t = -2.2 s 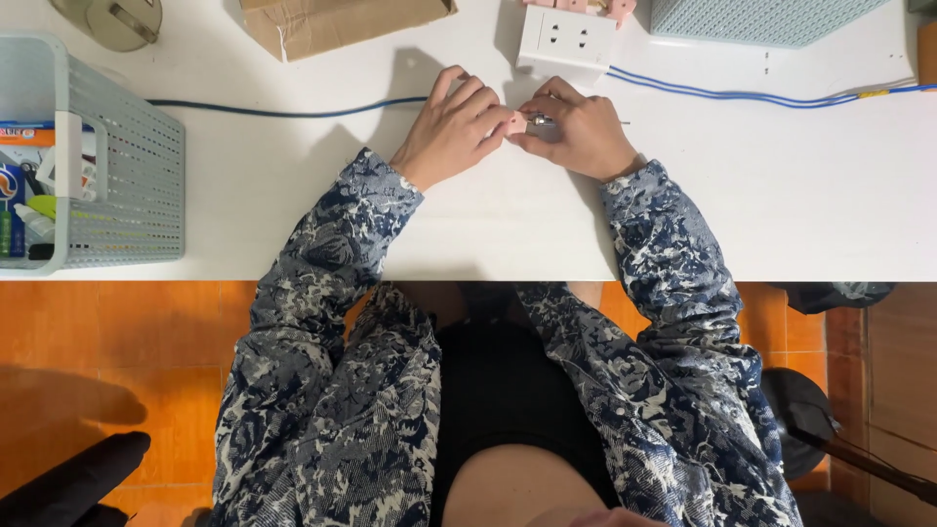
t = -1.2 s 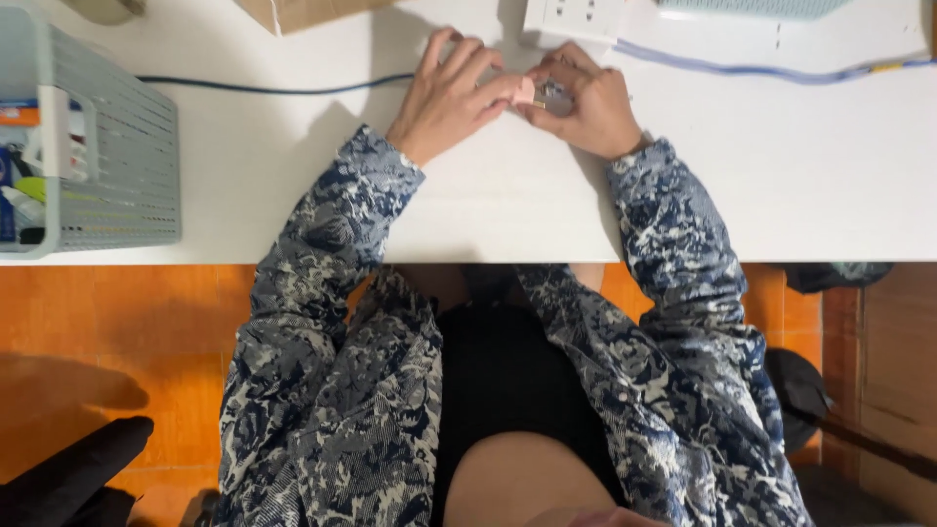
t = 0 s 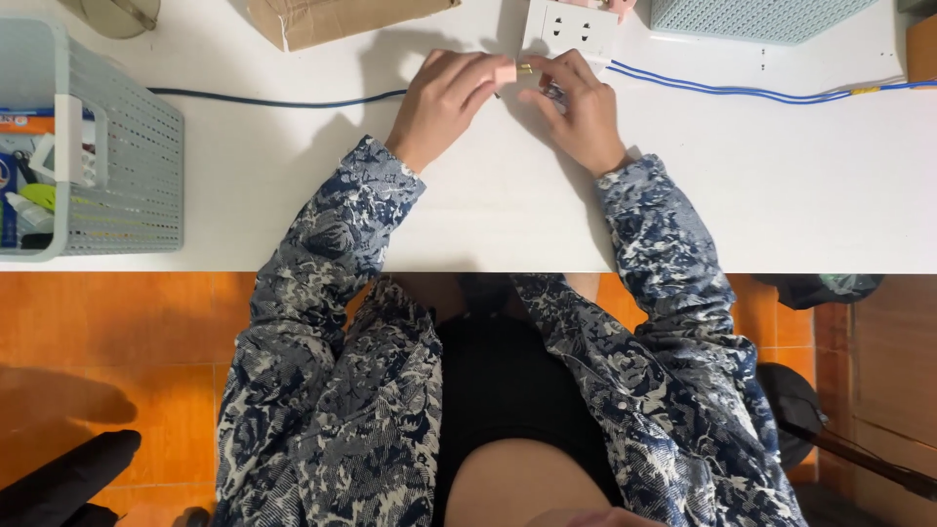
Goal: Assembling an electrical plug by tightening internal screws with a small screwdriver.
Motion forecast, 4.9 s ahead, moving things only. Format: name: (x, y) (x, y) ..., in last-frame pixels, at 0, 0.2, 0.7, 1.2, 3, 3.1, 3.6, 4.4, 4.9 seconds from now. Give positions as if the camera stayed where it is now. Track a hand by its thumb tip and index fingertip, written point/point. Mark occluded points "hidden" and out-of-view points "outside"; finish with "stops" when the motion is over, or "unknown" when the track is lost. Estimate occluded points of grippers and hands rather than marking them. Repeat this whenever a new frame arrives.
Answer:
pink two-pin plug: (505, 70) (492, 54) (490, 50) (486, 48) hidden hidden (463, 27) (513, 67) (519, 78)
small clear-handled screwdriver: (558, 95) (540, 98) (535, 103) (530, 108) (546, 95) stops
left hand: (499, 83)/(506, 61) (490, 70)/(492, 43) (483, 68)/(486, 38) (481, 64)/(480, 35) (447, 31)/(442, 39) (450, 33)/(450, 27) (464, 51)/(459, 21) (516, 90)/(524, 66) (510, 88)/(524, 73)
right hand: (522, 96)/(526, 60) (497, 95)/(511, 69) (498, 92)/(505, 88) (495, 99)/(497, 95) (520, 80)/(512, 76) (516, 82)/(512, 78) (522, 79)/(519, 78) (529, 79)/(533, 76) (528, 83)/(533, 77)

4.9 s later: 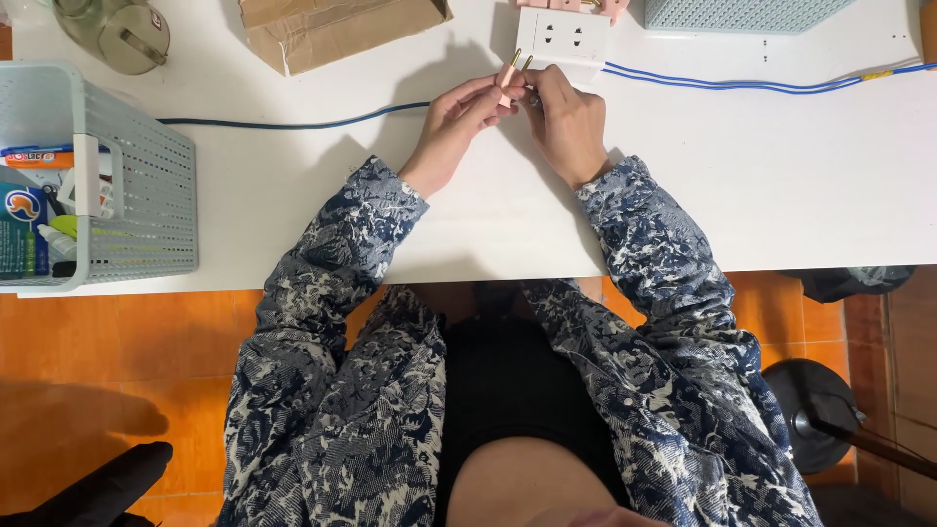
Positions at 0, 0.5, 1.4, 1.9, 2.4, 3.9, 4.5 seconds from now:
pink two-pin plug: (509, 82) (512, 86) (460, 37) (462, 39) (463, 40) (467, 40) (475, 42)
small clear-handled screwdriver: (536, 101) (562, 84) (544, 54) (532, 72) (528, 74) (521, 68) (516, 69)
left hand: (500, 92)/(513, 77) (497, 102)/(509, 85) (447, 53)/(453, 38) (449, 53)/(454, 40) (449, 53)/(457, 39) (457, 61)/(459, 45) (462, 63)/(464, 48)
right hand: (519, 87)/(523, 80) (515, 83)/(542, 59) (547, 67)/(551, 47) (534, 79)/(537, 67) (532, 81)/(535, 69) (519, 83)/(532, 61) (536, 73)/(522, 74)

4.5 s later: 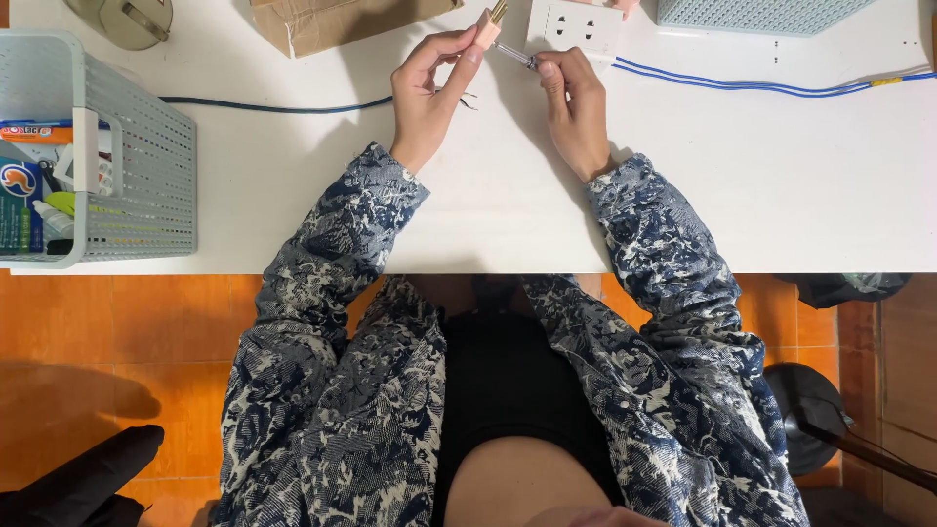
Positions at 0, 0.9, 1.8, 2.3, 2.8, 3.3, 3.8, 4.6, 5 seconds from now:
small clear-handled screwdriver: (529, 60) (536, 66) (532, 66) (530, 66) (531, 66) (533, 67) (533, 66) (516, 76) (513, 79)
right hand: (549, 65)/(534, 66) (530, 72)/(539, 65) (541, 67)/(529, 73) (539, 68)/(526, 79) (534, 71)/(527, 67) (527, 75)/(529, 68) (527, 74)/(541, 69) (521, 82)/(513, 93) (520, 83)/(506, 97)

